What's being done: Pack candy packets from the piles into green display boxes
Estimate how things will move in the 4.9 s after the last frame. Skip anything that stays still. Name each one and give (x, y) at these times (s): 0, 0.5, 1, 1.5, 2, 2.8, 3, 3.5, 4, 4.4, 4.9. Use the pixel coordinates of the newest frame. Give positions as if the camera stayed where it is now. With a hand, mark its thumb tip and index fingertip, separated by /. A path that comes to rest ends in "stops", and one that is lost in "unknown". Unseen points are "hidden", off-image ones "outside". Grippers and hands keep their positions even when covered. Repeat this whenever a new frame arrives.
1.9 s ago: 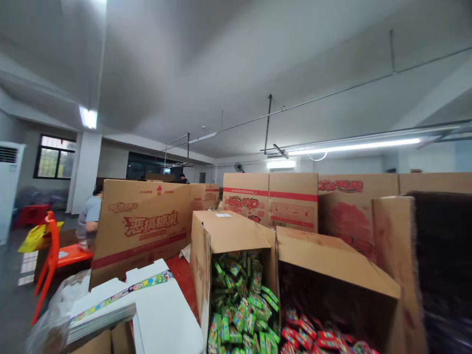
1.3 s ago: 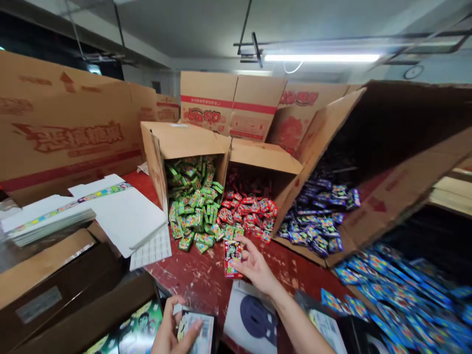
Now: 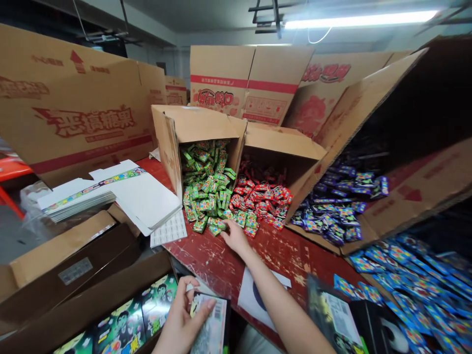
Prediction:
green and black display box: (208, 326) (205, 341) outside outside outside outside outside outside outside (230, 329) (234, 332)
green candy packet: (218, 224) (250, 250) (266, 336) (269, 314) (254, 330) outside outside hidden hidden hidden hidden
left hand: (212, 298)/(198, 288) (215, 289)/(201, 273) (238, 334)/(222, 299) (241, 338)/(224, 302) (239, 336)/(226, 299) (234, 351)/(226, 329) (235, 350)/(228, 320) (227, 326)/(223, 318) (234, 335)/(232, 328) (252, 281)/(246, 276) (254, 283)/(248, 278)
right hand: (217, 237)/(216, 234) (249, 256)/(248, 249) (273, 344)/(254, 323) (255, 301)/(251, 273) (249, 327)/(241, 310) outside outside/(264, 352) (241, 333)/(239, 331) (244, 331)/(241, 334) (264, 265)/(269, 270) (265, 258)/(271, 246)

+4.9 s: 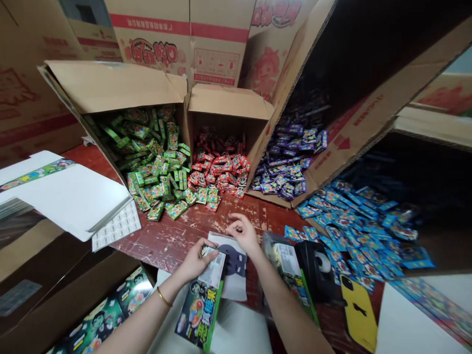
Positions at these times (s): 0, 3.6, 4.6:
green and black display box: (202, 298) (191, 321) outside
left hand: (219, 251)/(215, 248) (202, 294)/(197, 281) (218, 318)/(207, 299)
right hand: (228, 226)/(234, 214) (198, 297)/(220, 256) (208, 302)/(214, 300)

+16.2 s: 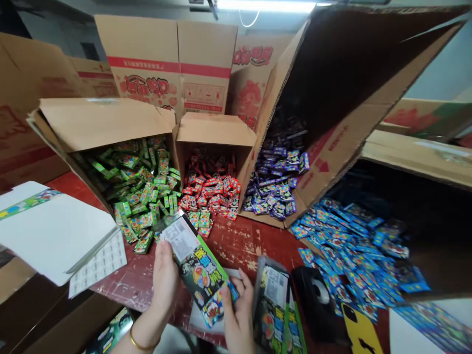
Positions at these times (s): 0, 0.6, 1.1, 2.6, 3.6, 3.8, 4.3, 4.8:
green and black display box: (195, 267) (196, 272) (177, 286) (202, 317) (196, 310) (190, 305) (189, 309) (188, 321)
red candy packet: hidden hidden hidden hidden hidden hidden (203, 235) (189, 266)
left hand: (169, 240)/(170, 232) (181, 237)/(184, 237) (172, 261)/(173, 260) (198, 278)/(206, 273) (194, 275)/(195, 259) (188, 274)/(185, 256) (197, 280)/(180, 261) (199, 286)/(181, 268)
right hand: (230, 288)/(240, 272) (204, 316)/(216, 281) (248, 215)/(249, 211) (223, 252)/(216, 245) (202, 246)/(202, 248) (195, 215)/(192, 204) (202, 226)/(201, 221) (194, 270)/(194, 268)

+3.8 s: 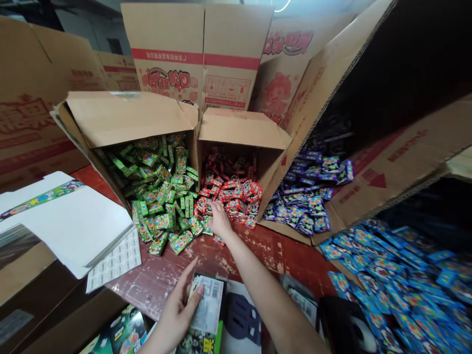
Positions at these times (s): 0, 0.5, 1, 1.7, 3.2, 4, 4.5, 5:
green and black display box: (203, 320) (201, 323) (201, 339) (203, 327) outside outside outside outside
red candy packet: hidden (220, 244) (204, 278) hidden hidden hidden hidden hidden
green candy packet: (221, 225) (221, 225) (221, 225) (232, 231) hidden hidden hidden hidden
left hand: (202, 285)/(198, 262) (210, 292)/(192, 267) (213, 300)/(194, 276) (209, 295)/(196, 279) (212, 296)/(210, 291) (218, 295)/(219, 303) (217, 291)/(214, 293) (217, 291)/(213, 293)
right hand: (209, 217)/(207, 206) (219, 234)/(218, 228) (209, 284)/(209, 280) (228, 230)/(231, 222) (221, 299)/(222, 299) (230, 298)/(227, 299) (229, 276)/(228, 278) (229, 280)/(228, 282)

